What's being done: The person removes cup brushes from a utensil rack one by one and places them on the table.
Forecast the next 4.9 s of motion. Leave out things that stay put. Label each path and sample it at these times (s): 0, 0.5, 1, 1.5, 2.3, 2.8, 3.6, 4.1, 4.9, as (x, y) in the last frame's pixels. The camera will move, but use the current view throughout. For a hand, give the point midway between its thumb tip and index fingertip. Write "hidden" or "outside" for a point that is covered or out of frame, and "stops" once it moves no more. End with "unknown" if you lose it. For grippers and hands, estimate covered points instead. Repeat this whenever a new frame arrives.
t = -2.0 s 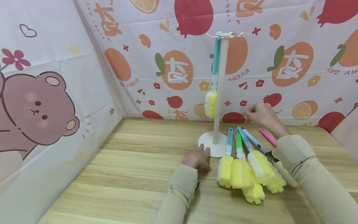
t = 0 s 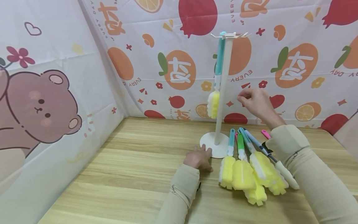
right hand: (229, 97) (225, 92) (222, 89) (218, 86) (213, 80) (211, 82) (208, 84) (210, 84) (215, 80)

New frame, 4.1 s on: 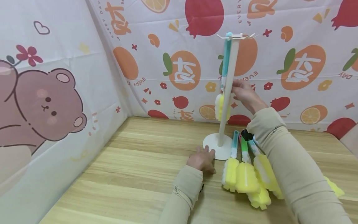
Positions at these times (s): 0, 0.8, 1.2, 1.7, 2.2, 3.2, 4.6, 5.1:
teal-handled cup brush with yellow sponge: (224, 82) (228, 80) (235, 84) (239, 87) (243, 91) (247, 97) (255, 102) (257, 103)
right hand: (215, 85) (220, 80) (224, 88) (229, 92) (233, 95) (239, 100) (248, 105) (250, 107)

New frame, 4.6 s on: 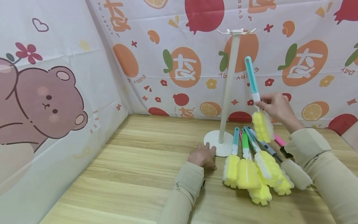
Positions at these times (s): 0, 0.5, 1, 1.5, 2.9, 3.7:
teal-handled cup brush with yellow sponge: (256, 98) (258, 100) (258, 104) (259, 111) (265, 119) (271, 123)
right hand: (248, 102) (251, 104) (251, 108) (252, 114) (257, 123) (265, 127)

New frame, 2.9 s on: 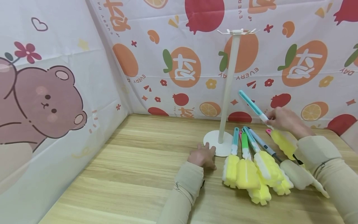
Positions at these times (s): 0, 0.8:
teal-handled cup brush with yellow sponge: (265, 119) (270, 124)
right hand: (257, 124) (264, 128)

